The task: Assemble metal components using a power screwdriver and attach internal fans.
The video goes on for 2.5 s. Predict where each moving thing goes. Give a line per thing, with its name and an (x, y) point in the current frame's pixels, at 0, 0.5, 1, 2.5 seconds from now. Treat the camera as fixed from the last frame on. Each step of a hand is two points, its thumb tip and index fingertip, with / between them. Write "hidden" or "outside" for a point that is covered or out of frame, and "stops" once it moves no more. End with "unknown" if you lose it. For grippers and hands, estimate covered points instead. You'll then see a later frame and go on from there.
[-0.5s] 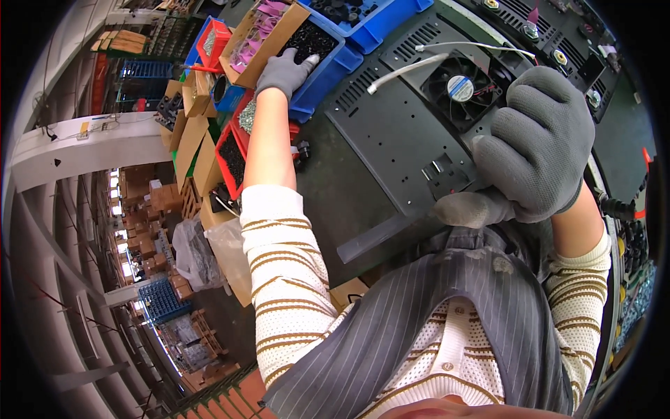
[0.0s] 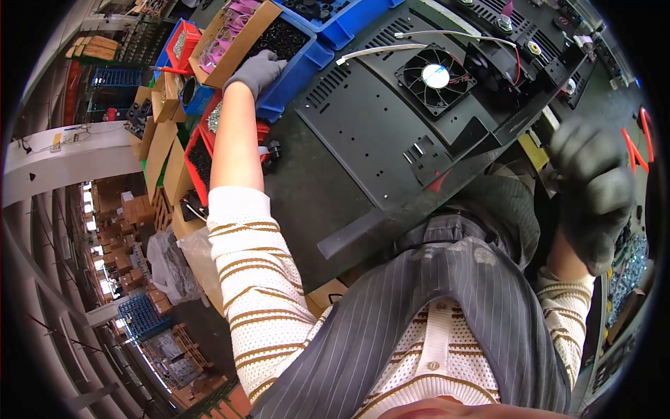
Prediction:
power screwdriver with orange coiled cord: (586, 184) (586, 184) (575, 199) (510, 252)
handful of small black screws: hidden hidden (238, 67) (356, 216)
left hand: (286, 60)/(276, 59) (272, 60)/(274, 59) (235, 52)/(242, 47) (355, 202)/(355, 204)
right hand: (585, 253)/(578, 181) (594, 206)/(589, 210) (562, 192)/(557, 184) (513, 257)/(511, 204)

